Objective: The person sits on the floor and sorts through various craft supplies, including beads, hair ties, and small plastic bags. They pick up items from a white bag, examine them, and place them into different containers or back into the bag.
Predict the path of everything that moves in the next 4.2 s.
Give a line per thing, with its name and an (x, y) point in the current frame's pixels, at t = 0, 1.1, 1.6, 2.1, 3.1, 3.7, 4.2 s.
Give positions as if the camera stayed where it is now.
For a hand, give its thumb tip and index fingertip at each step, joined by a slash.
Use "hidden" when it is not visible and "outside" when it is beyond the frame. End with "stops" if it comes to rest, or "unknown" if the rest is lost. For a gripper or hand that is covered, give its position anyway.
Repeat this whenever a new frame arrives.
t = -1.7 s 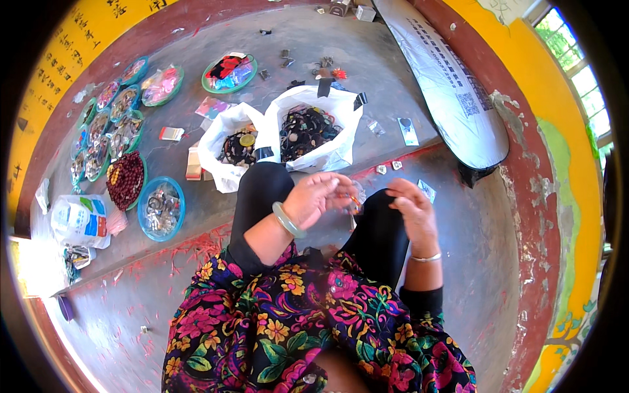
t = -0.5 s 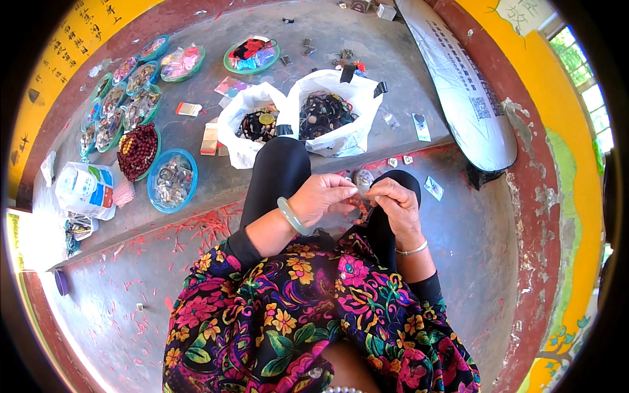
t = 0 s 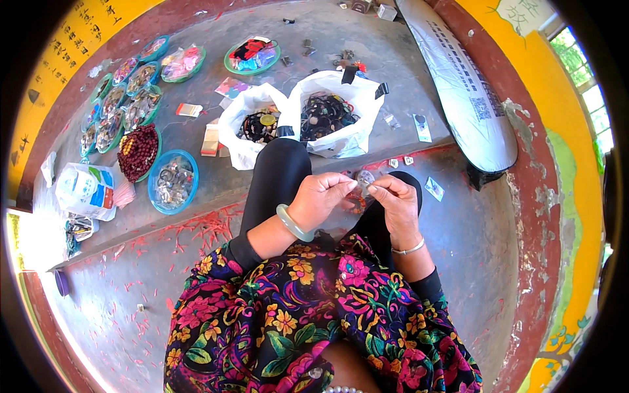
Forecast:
small clear plastic packet with hair accessory: (357, 197) (287, 164) (241, 200) (237, 189) hidden hidden hidden
left hand: (351, 185)/(356, 186) (264, 155)/(266, 155) (235, 188)/(236, 191) (233, 177)/(233, 180) (223, 129)/(227, 136) (268, 116)/(272, 110) (344, 154)/(341, 148)
right hand: (371, 190)/(370, 188) (354, 170)/(350, 168) (342, 160)/(339, 164) (338, 160)/(337, 163) (333, 163)/(334, 168) (379, 134)/(376, 126) (426, 124)/(411, 108)

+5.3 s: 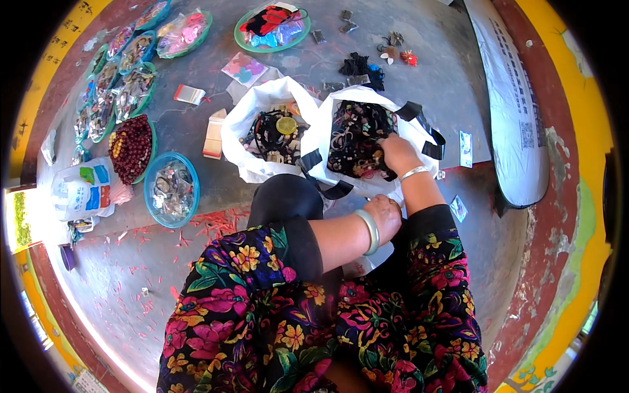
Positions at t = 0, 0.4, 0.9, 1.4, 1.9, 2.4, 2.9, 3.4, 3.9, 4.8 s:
navy bow hair tie: hidden hidden hidden hidden hidden hidden hidden hidden (397, 132) (411, 135)
left hand: (387, 231)/(385, 214) (390, 234)/(390, 222) (390, 231)/(390, 226) (393, 235)/(391, 227) (386, 231)/(387, 230) (385, 230)/(383, 230) (390, 231)/(386, 227) (386, 228)/(385, 227) (385, 226)/(385, 224) (409, 182)/(410, 172)
right hand: (388, 150)/(383, 147) (400, 160)/(400, 155) (379, 168)/(376, 159) (395, 157)/(391, 154) (372, 158)/(365, 146) (367, 150)/(365, 144) (368, 160)/(368, 143) (382, 142)/(387, 113) (392, 140)/(389, 128) (419, 139)/(413, 136)

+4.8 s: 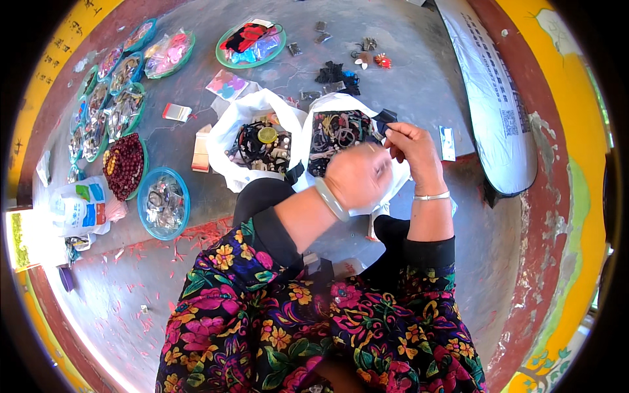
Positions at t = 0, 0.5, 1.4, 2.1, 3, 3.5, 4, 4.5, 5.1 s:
navy bow hair tie: (382, 129) (369, 116) (347, 113) (355, 110) (363, 113) (341, 105) (321, 87) (296, 85) (361, 122)
black hair tie with red beads: hidden hidden hidden hidden hidden (367, 158) (357, 151) (368, 156) (387, 154)
left hand: (383, 173)/(384, 164) (369, 125)/(372, 117) (344, 110)/(352, 106) (348, 109)/(353, 99) (353, 118)/(358, 104) (342, 112)/(351, 82) (313, 91)/(316, 69) (300, 89)/(300, 68) (368, 131)/(366, 124)
right hand: (390, 132)/(385, 130) (388, 122)/(381, 117) (387, 118)/(381, 117) (393, 116)/(390, 119) (383, 114)/(383, 117) (371, 133)/(367, 131) (360, 128)/(356, 130) (375, 127)/(370, 124) (382, 123)/(376, 120)

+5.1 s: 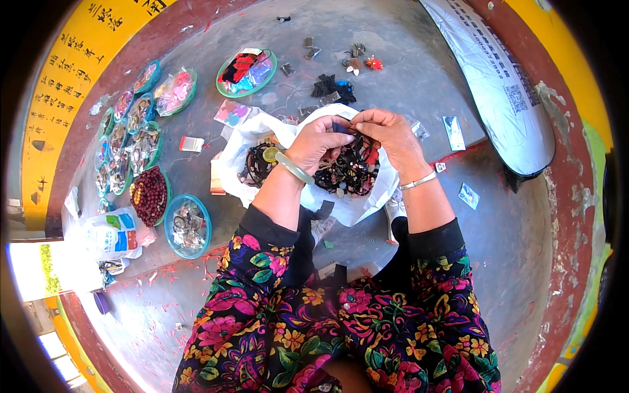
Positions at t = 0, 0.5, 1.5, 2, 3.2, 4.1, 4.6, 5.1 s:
navy bow hair tie: (341, 129) (319, 116) (334, 133) (314, 118) (238, 126) hidden hidden hidden
black hair tie with red beads: (371, 154) (363, 152) (361, 148) (377, 128) (388, 160) (387, 158) (400, 155) hidden
tangled bunch of dark beaded hair ties: hidden hidden hidden hidden (347, 156) (360, 152) (350, 142) (347, 145)
left hand: (349, 136)/(348, 129) (332, 120)/(332, 116) (345, 139)/(347, 138) (328, 119)/(328, 119) (239, 112)/(241, 108) (353, 157)/(357, 144) (336, 127)/(339, 129) (337, 127)/(340, 130)
right hand: (361, 126)/(355, 124) (360, 133)/(357, 130) (359, 130)/(355, 129) (381, 115)/(376, 112) (373, 138)/(372, 142) (392, 130)/(383, 131) (387, 134)/(380, 134) (369, 150)/(363, 139)

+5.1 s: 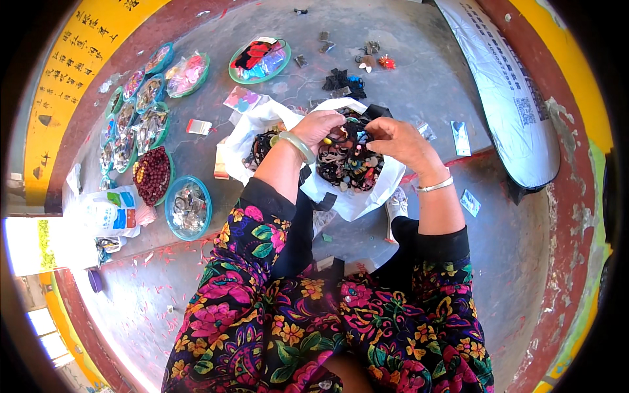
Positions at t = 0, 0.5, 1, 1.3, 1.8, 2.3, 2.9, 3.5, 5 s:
tangled bunch of dark beaded hair ties: (354, 138) (367, 139) (375, 145) (362, 146) hidden hidden hidden hidden hidden
left hand: (346, 119)/(348, 122) (350, 127)/(357, 123) (357, 139)/(363, 132) (327, 128)/(335, 124) (332, 162)/(333, 161) (340, 133)/(348, 131) (338, 148)/(339, 141) (339, 145)/(341, 139) (316, 134)/(316, 130)
right hand: (375, 144)/(371, 133) (390, 132)/(385, 132) (394, 133)/(386, 130) (386, 141)/(377, 138) (390, 145)/(391, 145) (388, 141)/(387, 140) (386, 141)/(385, 141) (386, 142)/(385, 142) (390, 145)/(387, 140)

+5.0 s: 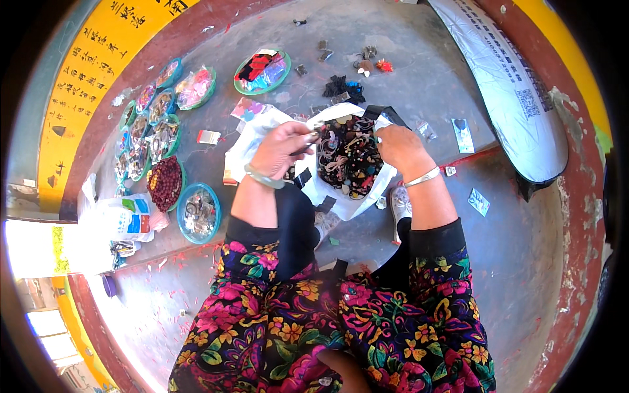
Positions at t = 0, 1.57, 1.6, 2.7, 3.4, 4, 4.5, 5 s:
red bow hair tie: hidden hidden hidden (353, 147) (343, 148) (361, 141) (353, 130) (302, 117)
left hand: (308, 137)/(310, 133) (351, 132)/(349, 133) (351, 131)/(350, 131) (342, 151)/(348, 149) (342, 145)/(353, 137) (355, 142)/(362, 136) (346, 128)/(353, 126) (286, 119)/(297, 117)
right hand: (385, 144)/(382, 139) (384, 141)/(385, 138) (384, 142)/(385, 138) (384, 139)/(383, 140) (367, 144)/(362, 137) (379, 140)/(378, 136) (368, 122)/(366, 124) (374, 124)/(373, 129)

